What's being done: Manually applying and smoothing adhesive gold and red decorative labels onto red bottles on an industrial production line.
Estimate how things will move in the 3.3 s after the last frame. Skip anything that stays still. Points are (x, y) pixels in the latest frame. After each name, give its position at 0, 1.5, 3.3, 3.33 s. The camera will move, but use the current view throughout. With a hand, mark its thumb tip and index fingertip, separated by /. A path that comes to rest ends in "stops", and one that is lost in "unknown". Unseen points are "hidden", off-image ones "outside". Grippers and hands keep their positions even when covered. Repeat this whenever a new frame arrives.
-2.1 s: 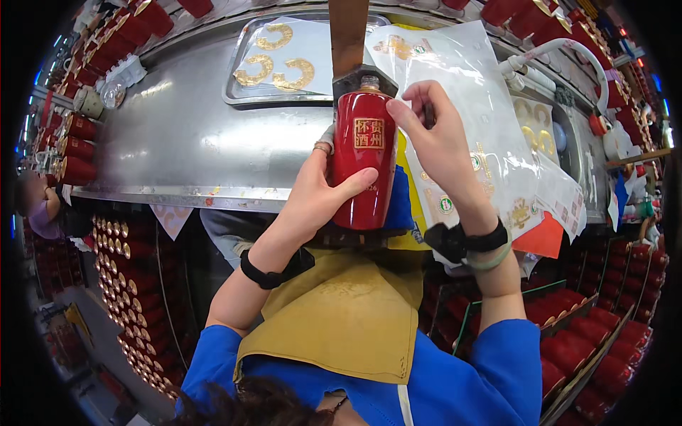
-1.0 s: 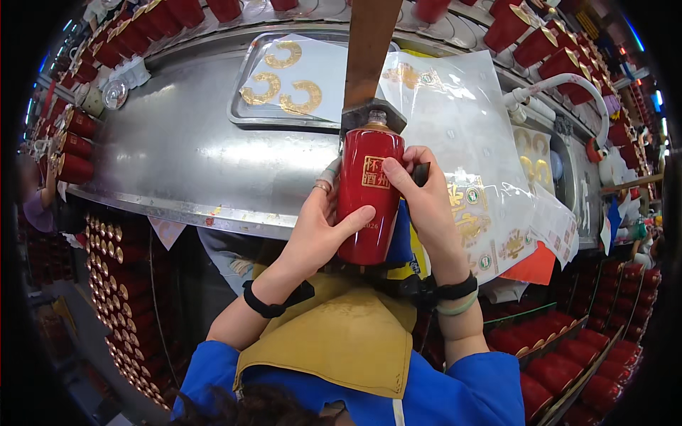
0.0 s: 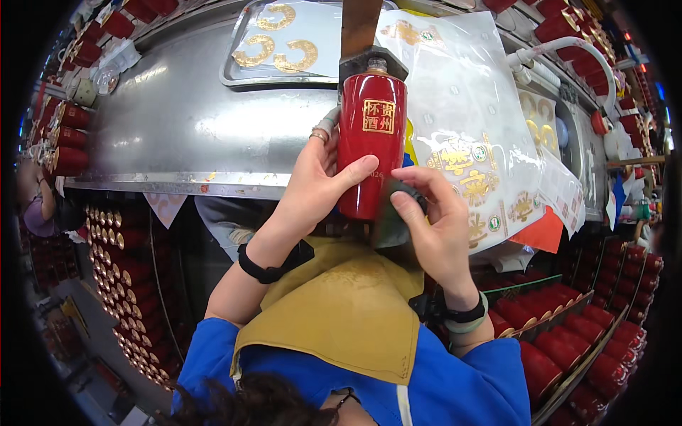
dark green scraper: (396, 216) (449, 117) hidden hidden
left hand: (376, 159)/(345, 112) (381, 171)/(344, 111) (265, 122)/(327, 116) (267, 122)/(329, 117)
right hand: (396, 195)/(397, 173) (450, 119)/(450, 93) (395, 201)/(384, 202) (398, 167)/(386, 162)

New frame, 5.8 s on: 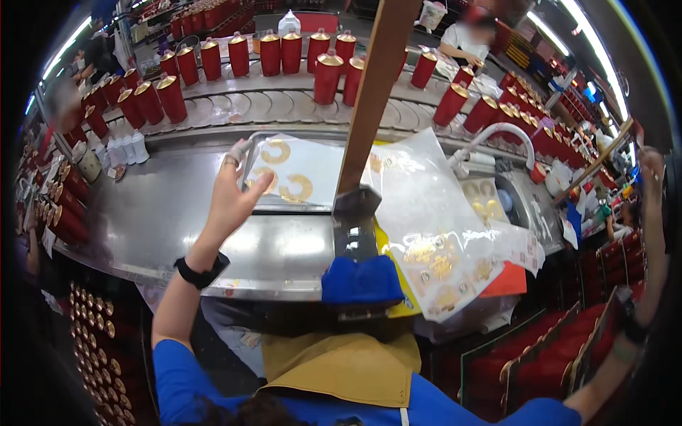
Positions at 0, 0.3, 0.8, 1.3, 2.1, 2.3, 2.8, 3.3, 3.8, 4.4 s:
red bottle with gold top: (172, 99) (172, 99) (218, 91) (243, 93) (179, 190) (181, 202) (185, 205) (189, 200) (185, 203) (185, 197)
red bottle with gold top: (327, 78) (327, 78) (373, 83) (402, 91) (207, 143) (203, 169) stops
red bottle with gold top: (353, 82) (377, 90) (400, 98) (428, 102) (229, 137) (225, 158) (222, 138) stops
red bottle with gold top: (131, 109) (131, 109) (131, 109) (131, 109) (131, 109) (131, 109) (131, 109) (310, 83) (317, 128) (339, 250)
red bottle with gold top: (149, 103) (149, 103) (149, 103) (149, 103) (149, 103) (149, 103) (309, 95) (346, 96) (359, 133) (398, 260)
left hand: (268, 176)/(248, 143) (236, 117)/(218, 94) (230, 76)/(202, 74) (252, 77)/(231, 68) (196, 191)/(172, 163) (197, 202)/(173, 178) (197, 204)/(171, 185) (199, 201)/(174, 180) (187, 197)/(165, 181) (385, 289)/(320, 195)
right hand: (645, 176)/(641, 172) (393, 79)/(376, 65) (406, 75)/(401, 63) (429, 74)/(428, 71) (216, 129)/(208, 127) (211, 147)/(200, 149) (291, 71)/(278, 60) (327, 68)/(322, 60) (361, 71)/(359, 70) (354, 215)/(349, 211)

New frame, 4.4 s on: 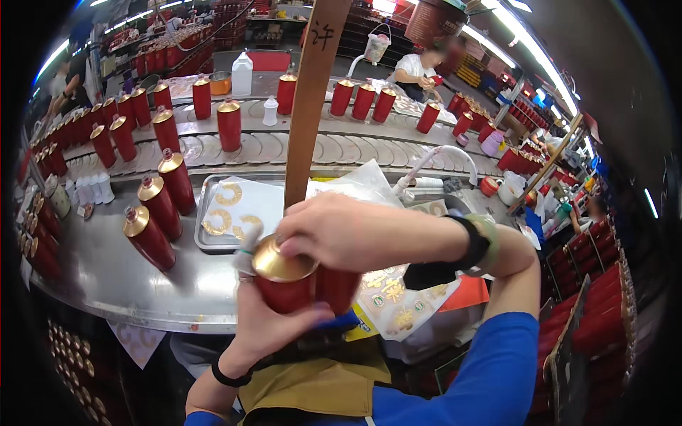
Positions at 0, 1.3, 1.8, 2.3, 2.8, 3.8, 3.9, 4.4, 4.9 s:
dark green scraper: hidden hidden hidden hidden (387, 257) (336, 268) (338, 266) (340, 268) (310, 287)
red bottle with gold top: (283, 279) (133, 277) stops
red bottle with gold top: (337, 283) (233, 266) (235, 277) (237, 272) (236, 242) (262, 274) (266, 273) (270, 272) (265, 277)
gold C-shaped decal: (249, 226) (249, 226) (273, 210) (300, 226) (348, 253) (297, 257) (301, 254) (301, 261) (265, 275)
left hand: (328, 311)/(263, 231) (242, 287)/(181, 258) (261, 284)/(218, 258) (264, 284)/(222, 255) (189, 216)/(228, 210) (277, 302)/(256, 251) (273, 305)/(256, 245) (286, 296)/(240, 236) (257, 293)/(231, 260)
right hand: (289, 246)/(288, 243) (307, 184)/(301, 182) (288, 212)/(283, 198) (292, 180)/(292, 178) (368, 239)/(362, 241) (310, 260)/(303, 242) (312, 258)/(304, 238) (313, 261)/(306, 241) (280, 285)/(271, 260)

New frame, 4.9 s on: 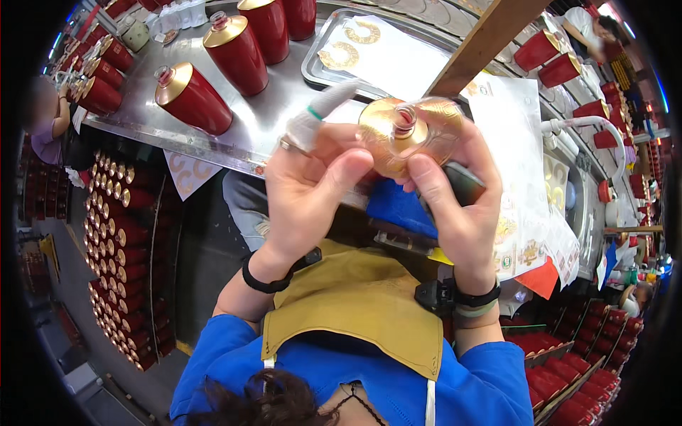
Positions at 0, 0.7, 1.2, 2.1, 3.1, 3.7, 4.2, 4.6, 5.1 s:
dark green scraper: (458, 185) (448, 165) (451, 173) (449, 165) (448, 165) (443, 155) (441, 155) (448, 166) (455, 151)
gold C-shaped decal: (413, 136) (397, 133) (399, 131) (404, 127) (406, 127) (404, 119) (399, 117) (406, 127) (411, 118)
left hand: (372, 157)/(349, 94) (374, 153)/(340, 87) (366, 145)/(336, 90) (367, 140)/(344, 99) (366, 142)/(342, 95) (366, 145)/(344, 95) (354, 122)/(348, 99) (407, 170)/(384, 122) (412, 161)/(390, 113)
right hand: (415, 160)/(418, 118) (409, 145)/(414, 123) (424, 135)/(415, 123) (410, 146)/(421, 119) (410, 145)/(422, 122) (399, 148)/(417, 112) (394, 153)/(408, 114) (403, 150)/(422, 122) (422, 131)/(424, 116)

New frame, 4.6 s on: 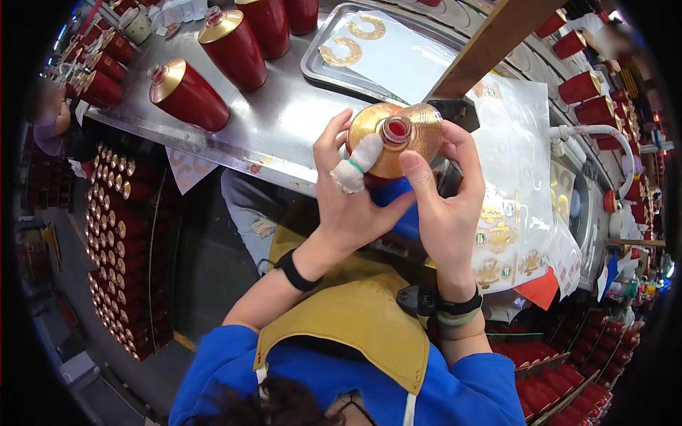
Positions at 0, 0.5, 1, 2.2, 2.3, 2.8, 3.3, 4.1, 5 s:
dark green scraper: (448, 177) (457, 160) (455, 168) (438, 172) (438, 173) (439, 171) (435, 182) (442, 187) (436, 170)
gold C-shaped decal: (399, 138) (398, 131) (395, 137) (383, 148) stops
left hand: (405, 177)/(381, 126) (411, 167)/(388, 117) (415, 167)/(387, 114) (375, 157)/(375, 109) (377, 160)/(374, 108) (383, 162)/(375, 109) (389, 188)/(374, 109) (354, 142)/(374, 105) (383, 164)/(369, 107)
right hand: (400, 157)/(423, 127) (421, 138)/(425, 121) (415, 140)/(425, 122) (400, 153)/(404, 117) (397, 155)/(403, 118) (397, 152)/(403, 114) (439, 167)/(439, 124) (453, 169)/(450, 152) (398, 161)/(404, 129)

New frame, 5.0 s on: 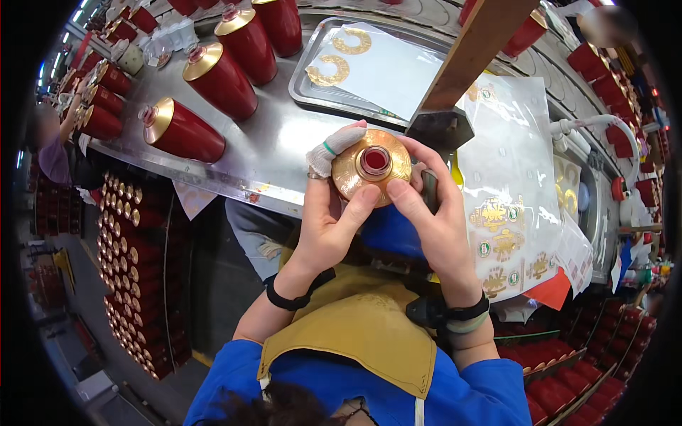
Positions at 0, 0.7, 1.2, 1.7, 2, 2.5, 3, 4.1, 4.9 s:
dark green scraper: (428, 190) (446, 161) (440, 171) (435, 179) (443, 184) (430, 191) (405, 182) hidden hidden
red bottle with gold top: (371, 170) (367, 173) (361, 177) (380, 173) (376, 176) (384, 181) (371, 167) (376, 180) (379, 171)
gold C-shaped decal: (372, 173) (368, 175) (362, 179) (382, 177) (377, 178) (386, 182) (374, 167) (382, 175) (382, 166)
left hand: (372, 190)/(354, 132) (382, 191)/(362, 145) (373, 221)/(357, 144) (356, 141)/(390, 125) (347, 148)/(379, 125) (368, 179)/(386, 144) (396, 202)/(371, 136) (403, 199)/(366, 146) (405, 197)/(360, 146)
right hand: (388, 185)/(394, 149) (447, 178)/(448, 139) (395, 267)/(382, 258) (393, 182)/(403, 138) (392, 196)/(410, 141) (381, 203)/(405, 141) (414, 227)/(394, 213) (405, 241)/(379, 243) (404, 233)/(376, 238)

